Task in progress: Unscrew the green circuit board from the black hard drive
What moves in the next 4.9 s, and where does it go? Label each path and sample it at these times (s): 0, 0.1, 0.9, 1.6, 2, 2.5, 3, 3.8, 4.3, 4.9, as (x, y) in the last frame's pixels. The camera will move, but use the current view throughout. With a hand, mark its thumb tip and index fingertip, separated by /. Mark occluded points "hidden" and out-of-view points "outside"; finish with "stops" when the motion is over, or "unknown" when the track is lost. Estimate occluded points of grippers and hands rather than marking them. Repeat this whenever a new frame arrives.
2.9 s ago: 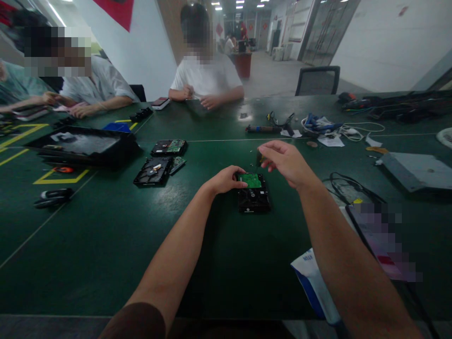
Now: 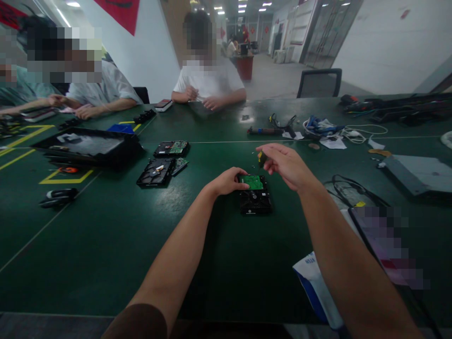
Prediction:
right hand: (262, 149)/(258, 151) (260, 150)/(261, 154) (263, 148)/(257, 151) (263, 147)/(261, 152) (262, 148)/(261, 150) (259, 149)/(257, 152) (264, 148)/(264, 148) (266, 153)/(262, 145) (266, 152)/(263, 144) (266, 154)/(266, 144)

